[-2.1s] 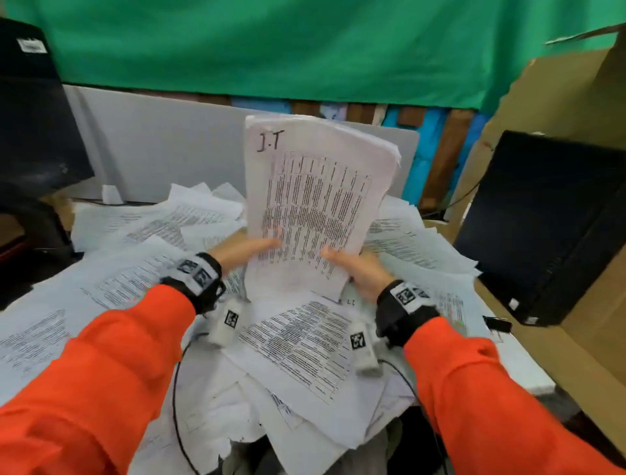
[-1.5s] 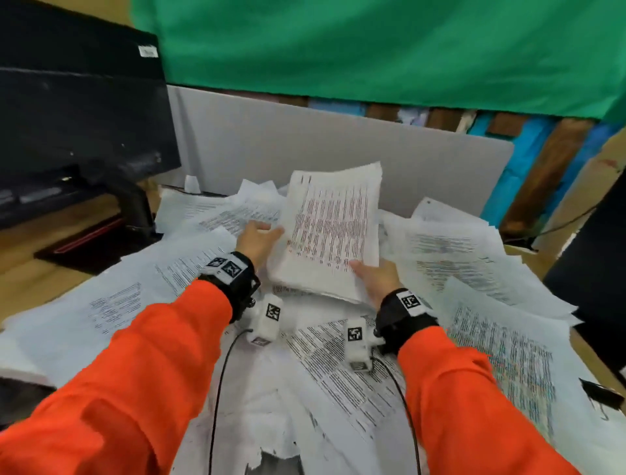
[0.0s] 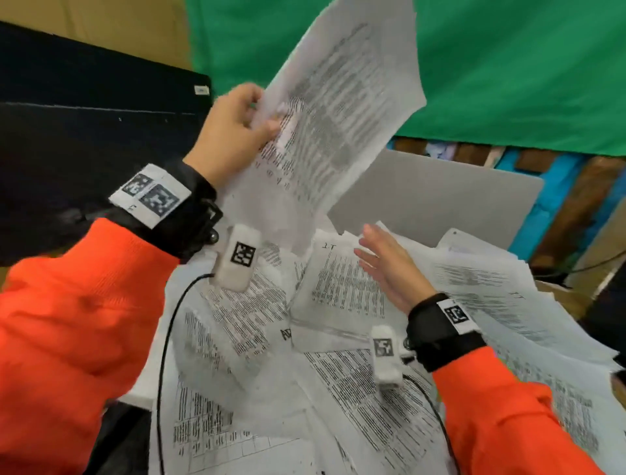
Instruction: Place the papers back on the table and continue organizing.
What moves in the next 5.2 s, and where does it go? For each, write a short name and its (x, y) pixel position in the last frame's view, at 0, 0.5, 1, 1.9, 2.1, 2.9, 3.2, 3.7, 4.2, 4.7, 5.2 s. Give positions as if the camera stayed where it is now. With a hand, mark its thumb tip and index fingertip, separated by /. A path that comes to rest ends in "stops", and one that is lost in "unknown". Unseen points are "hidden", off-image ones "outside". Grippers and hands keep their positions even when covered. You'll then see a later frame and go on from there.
thick stack of printed papers: (342, 289) (344, 290) (347, 288) (347, 301) (347, 301) (347, 301) (363, 285) (418, 210) (407, 239) (336, 271) (346, 291)
printed paper sheet: (328, 122) (345, 274) (349, 280) hidden hidden hidden hidden hidden hidden hidden hidden
thin bunch of printed sheets: (245, 313) (244, 301) (247, 307) (325, 192) (343, 208) (364, 231) (354, 281) hidden hidden hidden hidden
bunch of printed sheets with a torn page: hidden hidden hidden hidden hidden hidden hidden hidden hidden (229, 315) (221, 328)
left hand: (281, 119)/(278, 107) (211, 261)/(213, 260) (227, 318)/(228, 311) (301, 196)/(289, 187) (315, 190)/(308, 179) (319, 260)/(313, 252) (307, 284)/(303, 282) (335, 214)/(332, 205) (351, 210)/(344, 199) (289, 266)/(278, 260) (182, 306)/(155, 309)
right hand: (363, 228)/(369, 228) (378, 310)/(380, 306) (378, 314)/(380, 314) (355, 198)/(358, 197) (372, 189)/(374, 182) (374, 272)/(384, 265) (376, 303)/(387, 305) (402, 229)/(410, 223) (397, 232)/(410, 222) (361, 295)/(362, 293) (369, 302)/(374, 303)

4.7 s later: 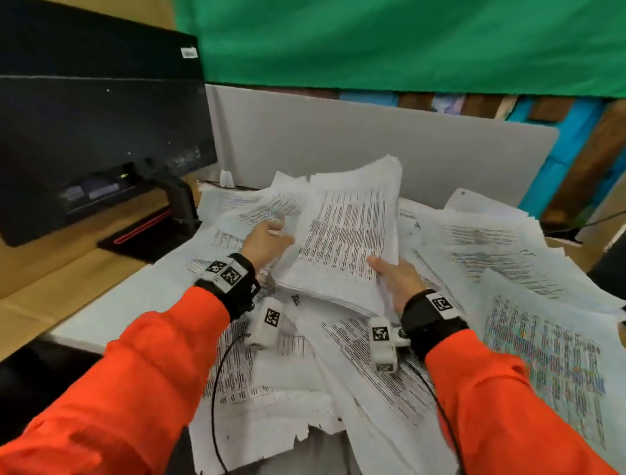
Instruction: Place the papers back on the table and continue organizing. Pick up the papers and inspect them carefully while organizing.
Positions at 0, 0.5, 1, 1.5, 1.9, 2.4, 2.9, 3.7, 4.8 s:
thick stack of printed papers: (342, 233) (352, 255) (354, 256) (356, 254) (369, 254) (395, 259) stops
bunch of printed sheets with a torn page: (240, 284) (232, 297) (252, 290) (269, 282) (270, 172) (361, 67) (354, 198) (362, 203) (387, 213)
left hand: (295, 234)/(283, 228) (193, 278)/(167, 282) (246, 274)/(223, 276) (273, 272)/(268, 275) (266, 127)/(271, 105) (307, 28)/(299, 8) (324, 175)/(310, 187) (314, 184)/(308, 176) (344, 225)/(347, 225)
right hand: (368, 259)/(369, 257) (377, 266)/(382, 267) (376, 268)/(382, 265) (376, 269)/(379, 264) (381, 271)/(382, 272) (416, 163)/(442, 163) (415, 221)/(413, 220) (399, 251)/(391, 242) (422, 246)/(414, 228)

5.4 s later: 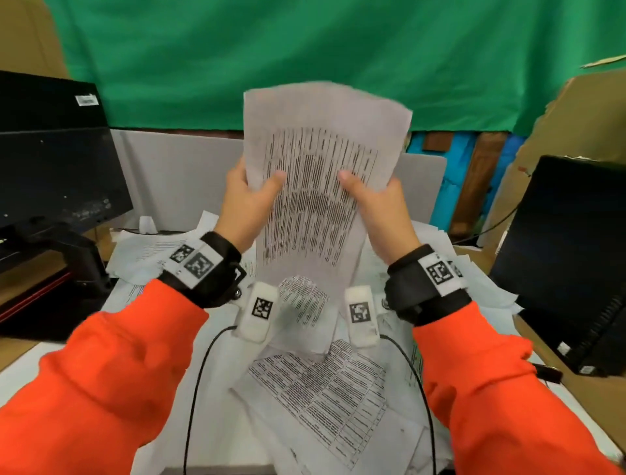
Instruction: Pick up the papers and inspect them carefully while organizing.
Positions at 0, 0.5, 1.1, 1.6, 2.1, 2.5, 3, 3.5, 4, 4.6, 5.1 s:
thick stack of printed papers: (303, 309) (303, 309) (294, 282) (289, 335) (299, 291) (306, 224) (311, 231) (303, 241) (316, 288) (324, 275) (324, 275)
bunch of printed sheets with a torn page: (315, 196) (334, 243) (303, 272) hidden hidden hidden hidden hidden hidden hidden hidden
printed sheet marked I.T: hidden (205, 321) (179, 232) (296, 269) (296, 294) hidden hidden hidden hidden hidden hidden
bunch of printed sheets: hidden (173, 260) (173, 260) (173, 260) (173, 260) (173, 260) (173, 260) (173, 260) (190, 256) (223, 243) (234, 236)
left hand: (278, 172)/(275, 162) (277, 330)/(247, 275) (143, 210)/(149, 196) (264, 255)/(256, 247) (263, 278)/(251, 275) (259, 217)/(259, 214) (284, 205)/(283, 205) (279, 262)/(260, 263) (204, 284)/(169, 256) (252, 296)/(277, 288) (172, 240)/(172, 234)
right hand: (342, 176)/(346, 163) (333, 281)/(337, 284) (319, 299)/(328, 292) (310, 326)/(299, 315) (326, 286)/(319, 299) (324, 251)/(334, 233) (335, 204)/(343, 201) (322, 276)/(330, 269) (342, 267)/(364, 251) (278, 241)/(261, 258) (271, 273)/(267, 257)

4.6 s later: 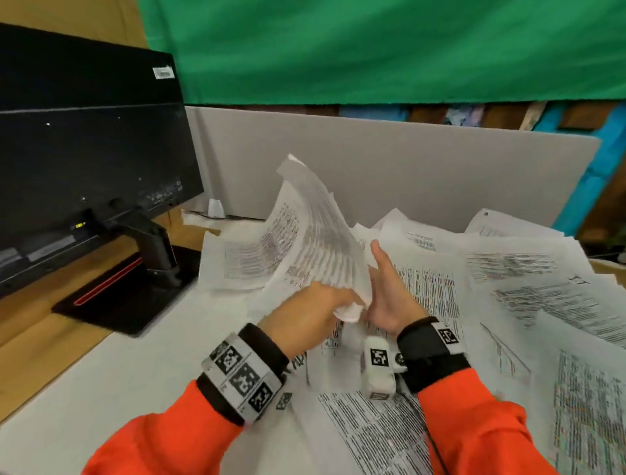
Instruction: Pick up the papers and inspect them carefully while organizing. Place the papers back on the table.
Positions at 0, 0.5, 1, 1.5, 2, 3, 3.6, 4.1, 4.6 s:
thick stack of printed papers: (425, 294) (425, 294) (425, 294) (425, 294) (425, 294) (425, 294) (417, 309) (420, 304) (456, 367)
bunch of printed sheets: (303, 245) (314, 235) (369, 234) (329, 260) (339, 271) (453, 234) (418, 291) hidden hidden
bunch of printed table sheets: hidden hidden hidden hidden hidden hidden (343, 305) (343, 305) (346, 282)
left hand: (333, 310)/(363, 305) (243, 233)/(244, 225) (251, 269)/(230, 252) (235, 272)/(228, 252) (324, 323)/(332, 314) (413, 255)/(387, 239) (386, 319)/(353, 293) (265, 284)/(237, 285) (314, 270)/(319, 276)
right hand: (367, 244)/(340, 261) (353, 281)/(349, 260) (401, 295)/(392, 269) (376, 296)/(382, 273) (353, 299)/(364, 271) (462, 280)/(469, 247) (444, 324)/(478, 310) (462, 329)/(476, 318) (378, 267)/(385, 253)

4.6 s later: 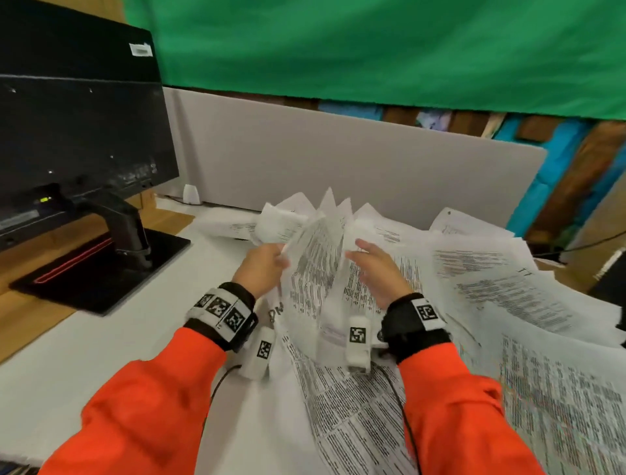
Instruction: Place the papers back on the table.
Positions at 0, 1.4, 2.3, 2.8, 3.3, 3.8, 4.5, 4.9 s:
thick stack of printed papers: (377, 289) (377, 289) (377, 289) (377, 289) (377, 289) (377, 289) (387, 294) (386, 322)
bunch of printed table sheets: (313, 264) (311, 244) (339, 268) (363, 236) (453, 224) (417, 218) (391, 287) hidden
printed sheet marked ADMIN: (352, 411) (352, 411) (352, 411) (352, 411) (352, 411) (352, 411) (313, 395) (300, 299)
left hand: (285, 255)/(290, 261) (263, 248)/(261, 245) (280, 274)/(283, 266) (320, 227)/(319, 207) (390, 171)/(386, 158) (386, 248)/(357, 240) (237, 335)/(222, 309) (284, 186)/(280, 169)
right hand: (346, 255)/(354, 243) (378, 250)/(371, 252) (392, 255)/(390, 250) (397, 233)/(399, 212) (474, 152)/(465, 142) (408, 277)/(405, 269) (411, 318)/(444, 301) (339, 299)/(348, 266)

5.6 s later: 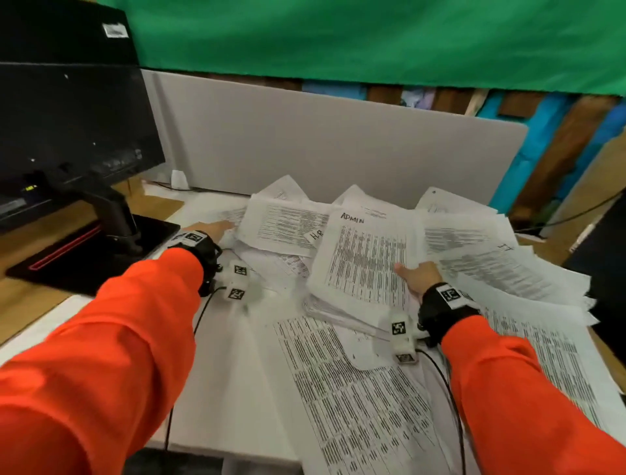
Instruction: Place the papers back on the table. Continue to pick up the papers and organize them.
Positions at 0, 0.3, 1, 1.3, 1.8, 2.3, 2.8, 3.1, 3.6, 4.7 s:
printed sheet marked ADMIN: (364, 262) (364, 256) (334, 269) (334, 269) hidden hidden hidden hidden hidden hidden
single printed table sheet: (223, 217) (231, 198) (281, 129) (343, 172) (368, 243) (371, 241) (373, 266) hidden hidden hidden
fanned bunch of printed sheets: (284, 230) (284, 230) (284, 230) (284, 230) (284, 217) (251, 154) (267, 176) (296, 220) (322, 253) (309, 266)
left hand: (235, 224)/(223, 232) (242, 227)/(238, 230) (223, 95)/(219, 93) (228, 162)/(217, 169) (265, 254)/(262, 256) (188, 137)/(183, 138) (187, 165)/(191, 167) (224, 180)/(227, 184) (264, 279)/(271, 259) (249, 245)/(256, 242)
right hand: (393, 264)/(422, 266) (359, 289)/(361, 253) (341, 178)/(392, 137) (386, 206)/(382, 220) (400, 267)/(396, 273) (401, 268)/(399, 268) (421, 260)/(429, 261) (367, 227)/(381, 206) (375, 265)/(372, 248) (378, 258)/(416, 261)

